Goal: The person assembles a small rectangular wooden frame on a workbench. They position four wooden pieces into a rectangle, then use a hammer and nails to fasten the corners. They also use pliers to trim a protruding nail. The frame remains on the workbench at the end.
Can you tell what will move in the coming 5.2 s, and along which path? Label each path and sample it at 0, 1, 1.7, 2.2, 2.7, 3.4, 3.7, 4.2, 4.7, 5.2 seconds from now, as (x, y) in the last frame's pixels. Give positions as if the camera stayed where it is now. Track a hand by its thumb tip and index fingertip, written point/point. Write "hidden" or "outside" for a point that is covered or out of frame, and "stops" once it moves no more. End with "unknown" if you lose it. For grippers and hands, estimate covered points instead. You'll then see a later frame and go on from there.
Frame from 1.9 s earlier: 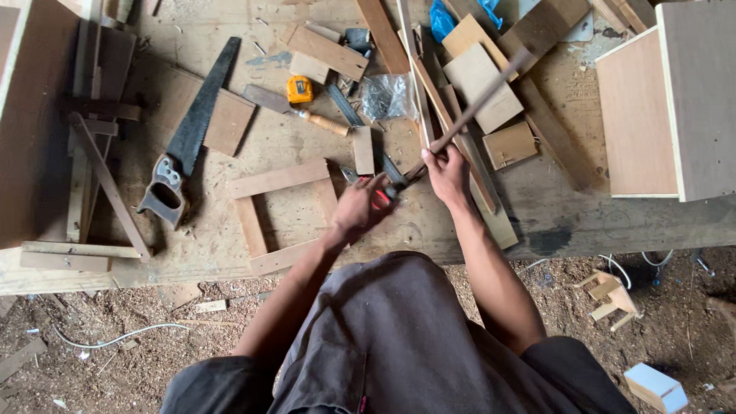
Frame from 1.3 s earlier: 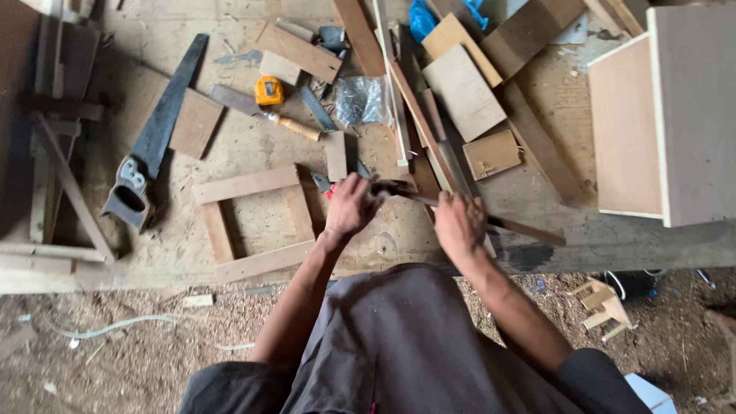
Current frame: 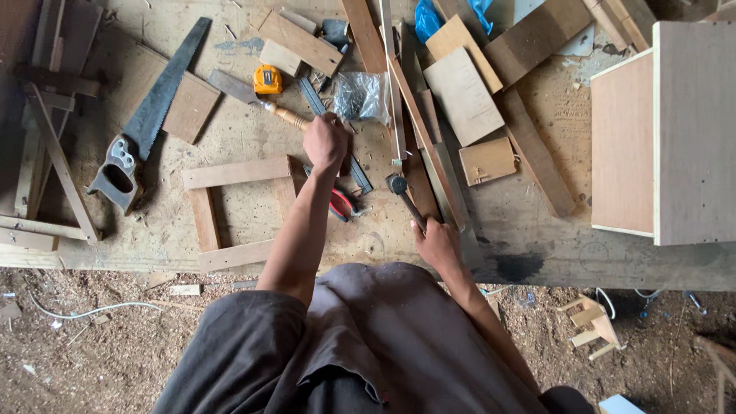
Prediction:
claw hammer with wooden handle: (416, 216) (420, 218) (421, 217) (425, 213) (340, 214) (303, 177) (289, 172) (289, 168) (266, 179) (275, 192)
U-shaped wooden frame: (245, 219) (245, 219) (245, 219) (245, 219) (245, 219) (245, 213) (238, 213) (238, 213) (219, 220) (219, 220)
flat wooden slat: (237, 173) (237, 173) (237, 173) (237, 173) (237, 173) (230, 170) (224, 169) (227, 168) (205, 175) (208, 174)
small metal nail: hidden hidden hidden (318, 149) (203, 192) (177, 193) (170, 191) (178, 189) (157, 182) (165, 179)
left hand: (340, 120)/(337, 120) (351, 114)/(351, 115) (339, 124)/(338, 124) (319, 148)/(322, 147) (206, 197)/(210, 194) (176, 199)/(183, 198) (173, 201)/(178, 198) (180, 201)/(185, 197) (157, 186)/(161, 181) (164, 181)/(165, 174)
right hand: (412, 222)/(425, 232) (416, 223)/(426, 231) (416, 222)/(429, 236) (418, 223)/(431, 233) (334, 223)/(342, 237) (288, 172)/(291, 163) (278, 172)/(283, 167) (278, 174)/(287, 172) (256, 187)/(266, 186) (266, 200)/(276, 198)

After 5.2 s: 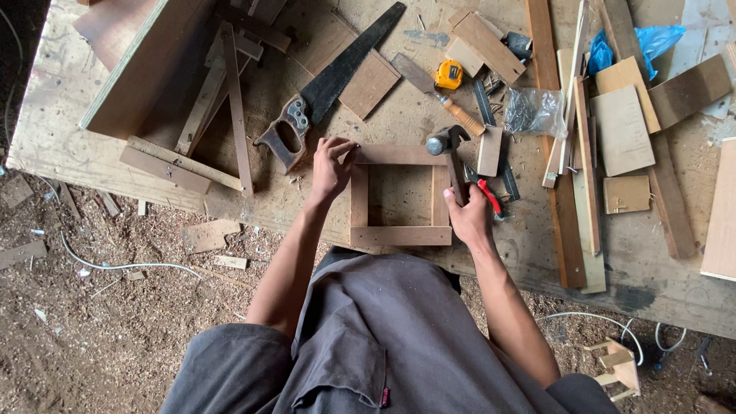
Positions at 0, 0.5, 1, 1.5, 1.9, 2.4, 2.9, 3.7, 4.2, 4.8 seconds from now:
claw hammer with wooden handle: (458, 187) (451, 185) (443, 185) (406, 183) (407, 182) (408, 183) (406, 179) (416, 182) (429, 199) (469, 216)
flat wooden slat: (401, 155) (400, 156) (400, 154) (403, 155) (407, 156) (404, 157) (406, 156) (407, 153) (387, 168) (404, 161)
left hand: (356, 150)/(357, 144) (356, 152)/(358, 145) (355, 153)/(362, 147) (356, 158)/(360, 147) (354, 160)/(360, 148) (363, 173)/(346, 132) (359, 167)/(358, 143) (360, 165)/(355, 138) (348, 154)/(352, 124) (418, 162)/(378, 132)
right hand: (448, 192)/(453, 193) (441, 194)/(447, 194) (431, 192)/(440, 198) (401, 185)/(411, 183) (402, 187)/(410, 180) (405, 189)/(411, 185) (401, 182)/(408, 176) (411, 186)/(419, 190) (423, 196)/(427, 205) (465, 214)/(464, 225)

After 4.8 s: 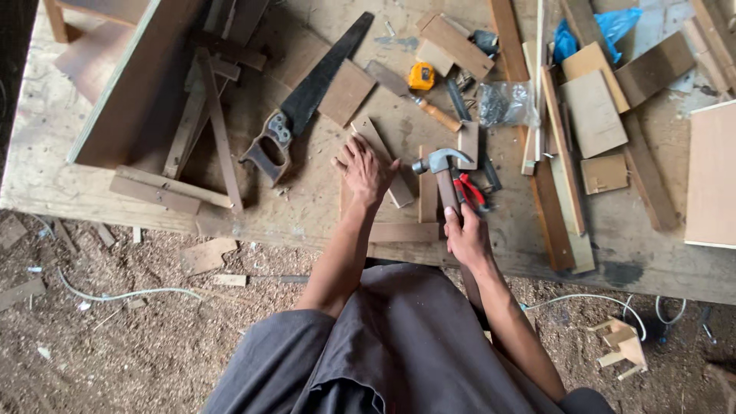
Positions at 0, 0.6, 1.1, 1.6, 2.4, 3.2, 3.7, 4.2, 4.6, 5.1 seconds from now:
claw hammer with wooden handle: (452, 209) (453, 193) (431, 199) (427, 198) (437, 191) (449, 182) (452, 185) (456, 163) (458, 183) (463, 177)
flat wooden slat: (384, 163) (379, 185) (386, 186) (386, 185) (385, 184) (386, 183) (385, 184) (386, 186) (398, 166) (386, 184)
left hand: (397, 163)/(355, 139) (394, 185)/(378, 159) (399, 185)/(379, 168) (398, 183)/(373, 164) (403, 182)/(386, 171) (404, 181)/(387, 171) (405, 180)/(387, 171) (404, 181)/(383, 168) (405, 158)/(395, 161) (388, 168)/(382, 176)
right hand: (447, 208)/(448, 218) (458, 197)/(458, 181) (431, 204)/(429, 178) (432, 201)/(428, 177) (447, 193)/(448, 180) (454, 181)/(454, 175) (451, 182)/(452, 174) (471, 174)/(473, 166) (471, 192)/(474, 186) (462, 179)/(475, 167)

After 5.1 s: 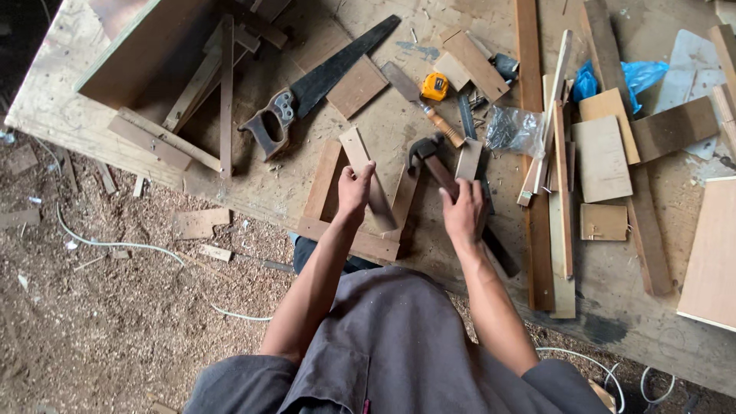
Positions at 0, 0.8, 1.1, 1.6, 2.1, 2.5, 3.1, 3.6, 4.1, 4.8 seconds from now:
claw hammer with wooden handle: (454, 193) (462, 175) stops
flat wooden slat: (368, 179) (370, 161) (374, 151) (370, 162) stops
left hand: (372, 164)/(366, 171) (361, 190)/(357, 188) (366, 199)/(363, 195) (340, 178)/(324, 163) (328, 165)/(324, 128) (322, 168)/(328, 139) stops
right hand: (441, 190)/(457, 180) (397, 186)/(402, 160) (400, 174)/(406, 149) (397, 186)/(404, 155) (403, 181)/(421, 156) stops

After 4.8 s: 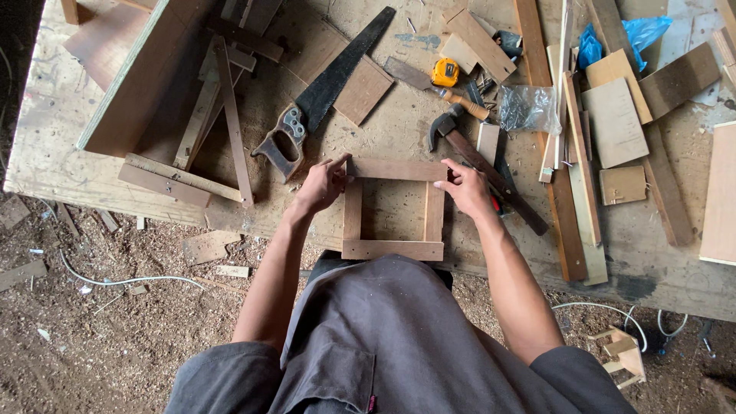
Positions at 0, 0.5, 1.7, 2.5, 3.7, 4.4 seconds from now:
claw hammer with wooden handle: (480, 166) (480, 166) (477, 154) (414, 149) (405, 141) (421, 141)
left hand: (349, 179)/(348, 151) (350, 177)/(350, 149) (401, 206)/(394, 173) (404, 193)/(395, 166) (404, 194)/(394, 166) (444, 222)/(413, 193)
right hand: (435, 185)/(445, 158) (436, 185)/(446, 157) (474, 161)/(486, 150) (425, 160)/(427, 147) (418, 152)/(422, 143) (436, 155)/(434, 136)

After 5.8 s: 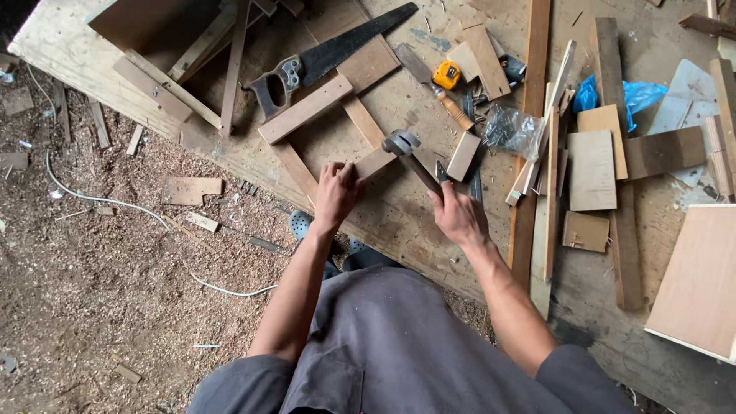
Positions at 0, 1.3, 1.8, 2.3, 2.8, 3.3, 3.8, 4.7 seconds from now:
claw hammer with wooden handle: (431, 184) (427, 187) (431, 188) (435, 171) (423, 196) (533, 144) (420, 192) (436, 173)
left hand: (364, 180)/(354, 161) (362, 182)/(351, 166) (363, 180)/(353, 167) (363, 181)/(352, 166) (360, 182)/(352, 169) (361, 182)/(349, 165) (366, 184)/(355, 167) (323, 219)/(309, 194)
right hand: (435, 192)/(440, 187) (427, 190)/(435, 187) (431, 189)/(436, 183) (436, 185)/(441, 191) (420, 201)/(435, 188) (493, 180)/(486, 178) (423, 209)/(430, 213) (422, 188)/(433, 175)

